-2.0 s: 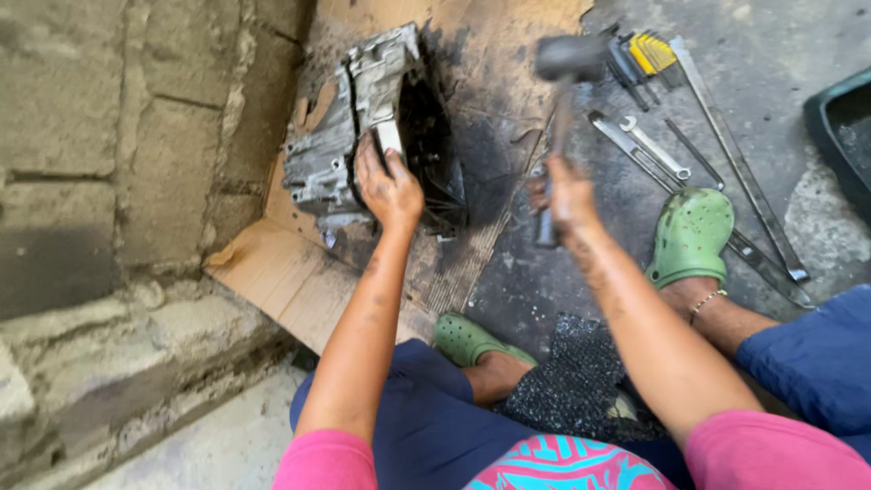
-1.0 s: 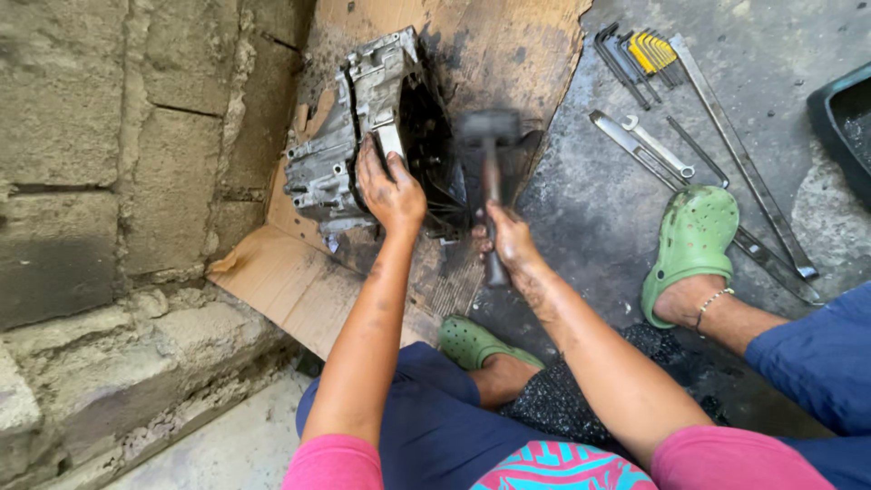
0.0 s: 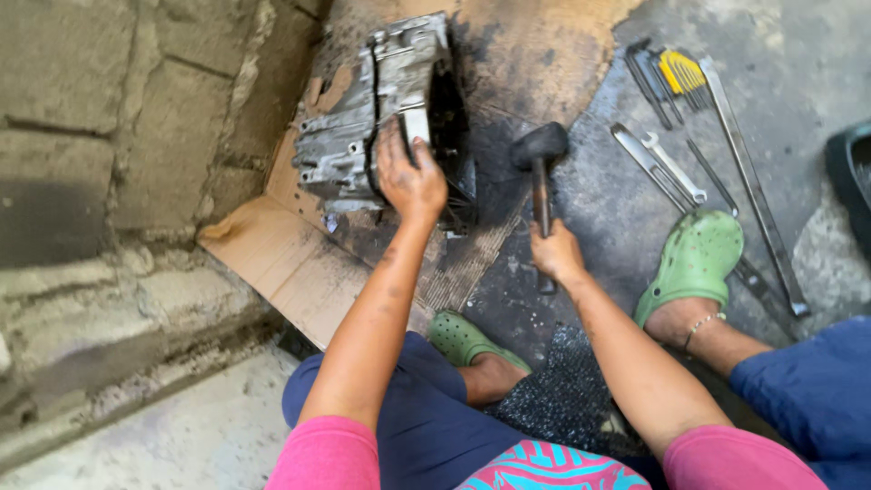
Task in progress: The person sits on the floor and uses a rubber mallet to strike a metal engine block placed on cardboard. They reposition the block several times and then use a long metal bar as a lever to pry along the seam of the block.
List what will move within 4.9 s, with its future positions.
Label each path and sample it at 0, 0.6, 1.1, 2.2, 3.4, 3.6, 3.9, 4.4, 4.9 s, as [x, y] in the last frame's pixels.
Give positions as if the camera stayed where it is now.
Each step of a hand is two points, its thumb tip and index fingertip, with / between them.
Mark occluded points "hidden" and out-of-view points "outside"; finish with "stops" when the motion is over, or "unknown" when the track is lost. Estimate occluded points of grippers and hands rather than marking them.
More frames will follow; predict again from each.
black rubber mallet: [542, 188] [561, 189] [561, 189] [561, 189] [562, 194] [555, 188] [573, 210] [602, 173] [627, 158]
silver metal engine block: [384, 125] [380, 118] [395, 99] [391, 99] [367, 132] [367, 134] [375, 135] [374, 126] [375, 122]
left hand: [417, 136]/[392, 116] [432, 142]/[399, 122] [440, 191]/[397, 140] [435, 185]/[396, 138] [450, 131]/[399, 98] [458, 127]/[398, 95] [453, 117]/[394, 83] [443, 121]/[385, 84] [441, 131]/[387, 95]
right hand: [525, 219]/[541, 222] [469, 115]/[467, 132] [502, 131]/[473, 148] [504, 133]/[479, 158] [542, 207]/[558, 206] [531, 177]/[537, 198] [551, 191]/[552, 214] [588, 147]/[560, 169] [628, 130]/[589, 151]

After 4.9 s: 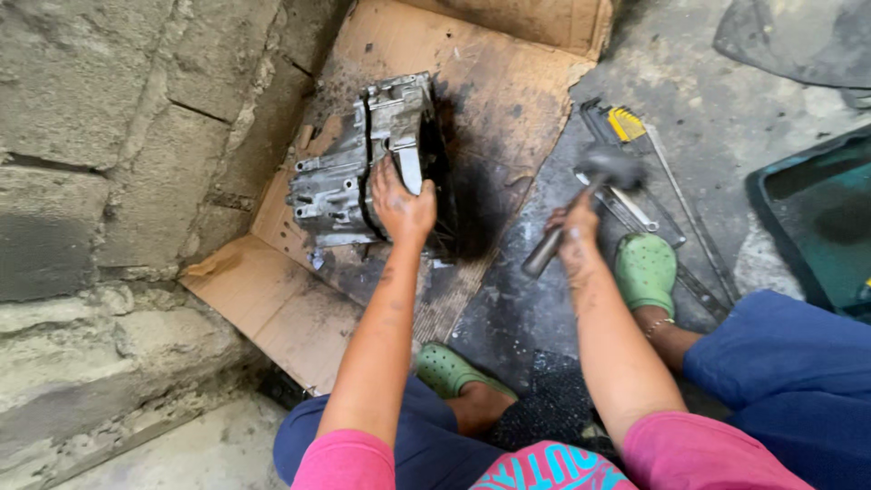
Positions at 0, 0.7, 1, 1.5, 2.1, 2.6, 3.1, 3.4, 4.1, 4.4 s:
black rubber mallet: [588, 197] [553, 225] [539, 205] [510, 179] [543, 204] [525, 212] [500, 217] [672, 178] [573, 202] [591, 186]
left hand: [429, 174]/[382, 144] [428, 180]/[383, 148] [429, 180]/[383, 148] [427, 185]/[384, 152] [429, 189]/[384, 157] [422, 189]/[383, 157] stops
right hand: [586, 175]/[556, 193] [572, 187]/[537, 205] [547, 186]/[524, 208] [516, 174]/[498, 198] [548, 196]/[529, 216] [526, 203]/[508, 226] [491, 220]/[475, 243] [653, 176]/[612, 184] [562, 188]/[531, 201] [592, 183]/[569, 199]

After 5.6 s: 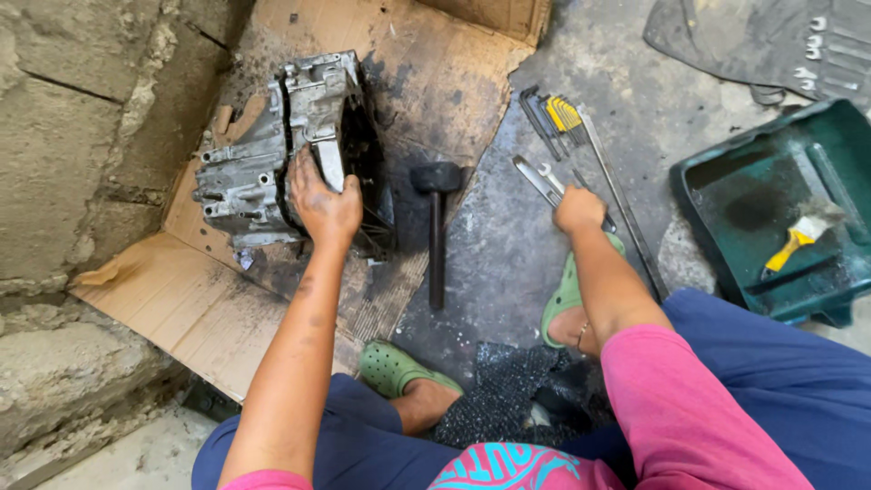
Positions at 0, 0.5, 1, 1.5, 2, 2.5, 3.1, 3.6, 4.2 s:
long flat metal pry bar: [573, 215] [583, 154] [432, 65] [317, 76] [312, 72] [322, 78] [277, 106] [308, 111] [303, 111]
silver metal engine block: [293, 157] [287, 161] [288, 160] [280, 164] stops
left hand: [353, 173]/[299, 138] [354, 177]/[300, 142] [363, 176]/[291, 129] [378, 179]/[299, 128] [369, 145]/[298, 108] [375, 148]/[294, 102] [371, 139]/[329, 98] [351, 125]/[344, 115] [351, 127]/[342, 126]
right hand: [553, 203]/[567, 188] [574, 126]/[590, 133] outside/[426, 69] [320, 30]/[324, 95] [319, 40]/[315, 86] [333, 33]/[324, 96] [287, 69]/[281, 117] [410, 87]/[388, 109] [415, 236]/[435, 230]

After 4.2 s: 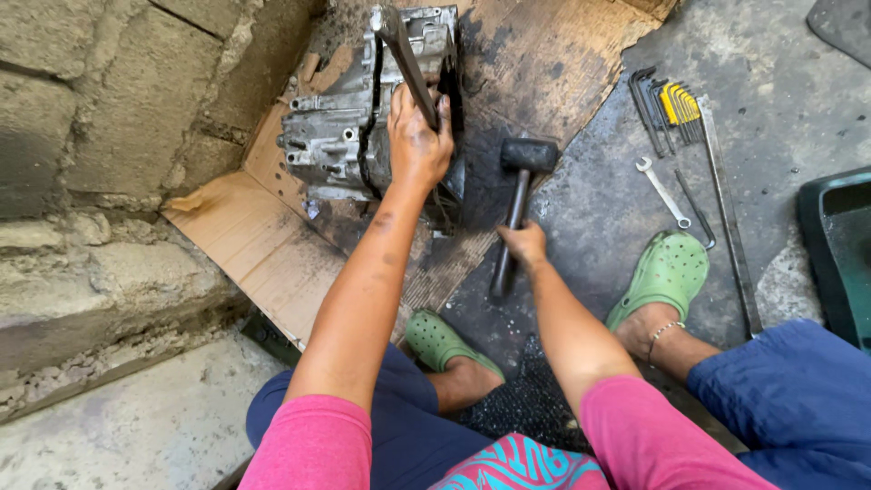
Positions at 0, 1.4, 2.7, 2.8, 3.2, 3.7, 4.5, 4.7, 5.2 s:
black rubber mallet: [521, 196] [524, 200] [756, 196] [665, 179] [496, 189] [514, 202] [519, 207] [575, 181] [712, 165]
long flat metal pry bar: [410, 65] [423, 65] [421, 75] [423, 78] [432, 91] [444, 76] [422, 81] [429, 83] [435, 89]
silver metal engine block: [370, 120] [362, 125] [364, 123] [366, 126] [361, 125] [364, 128] [364, 125] [363, 127] [361, 136]
right hand: [489, 214]/[511, 210] [546, 194]/[524, 210] [780, 190]/[711, 187] [679, 178]/[634, 190] [510, 189]/[488, 215] [524, 204]/[505, 229] [528, 208]/[505, 232] [594, 185]/[562, 207] [719, 176]/[672, 183]

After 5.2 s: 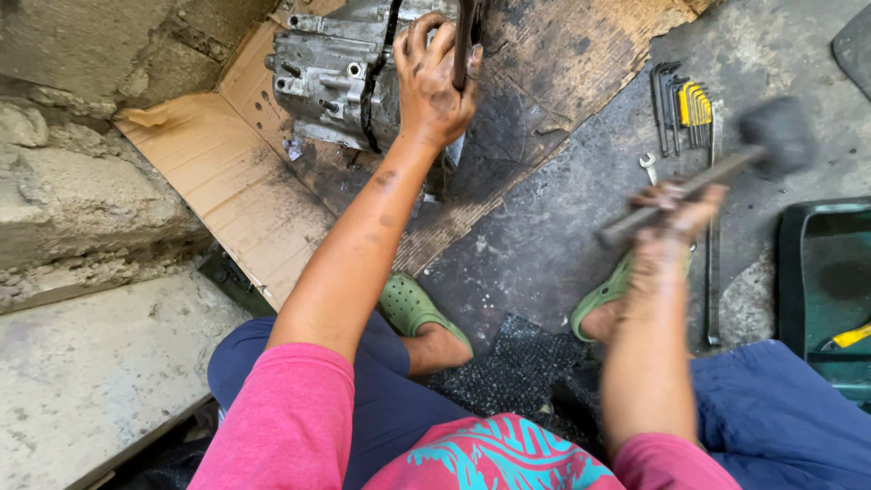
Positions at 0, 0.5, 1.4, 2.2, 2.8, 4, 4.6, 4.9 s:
black rubber mallet: [719, 169] [670, 155] [616, 167] [564, 178] stops
long flat metal pry bar: [464, 30] [453, 22] [489, 12] [516, 17] outside outside outside outside
left hand: [481, 51]/[473, 39] [477, 47]/[467, 42] [491, 47]/[483, 44] [497, 84]/[443, 18] [469, 101]/[443, 37] [439, 140]/[438, 71] [447, 138]/[446, 67] [442, 139]/[445, 66]
right hand: [720, 181]/[674, 181] [679, 163]/[637, 174] [606, 162]/[596, 188] [575, 87]/[597, 83] outside outside outside outside

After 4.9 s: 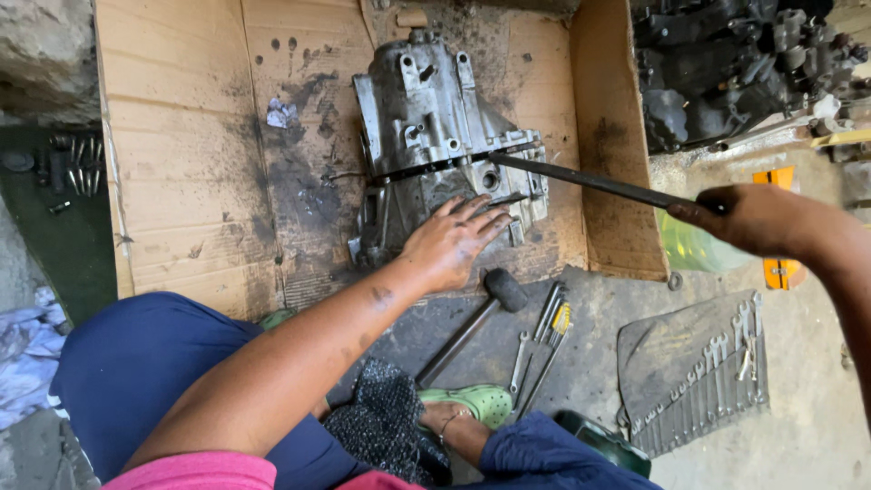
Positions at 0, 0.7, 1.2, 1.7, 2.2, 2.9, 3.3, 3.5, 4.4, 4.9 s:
long flat metal pry bar: [633, 192] [681, 141] [646, 109] [644, 97] [620, 77] [623, 63] [671, 99] [687, 172] [674, 201] [681, 178]
right hand: [672, 213]/[693, 218] [741, 147]/[763, 142] [701, 110]/[736, 86] [690, 88]/[722, 50] [680, 48]/[697, 27] [692, 18]/[702, 16] [708, 102]/[733, 122] [701, 161]/[720, 182] [677, 215]/[725, 229] [695, 192]/[743, 200]

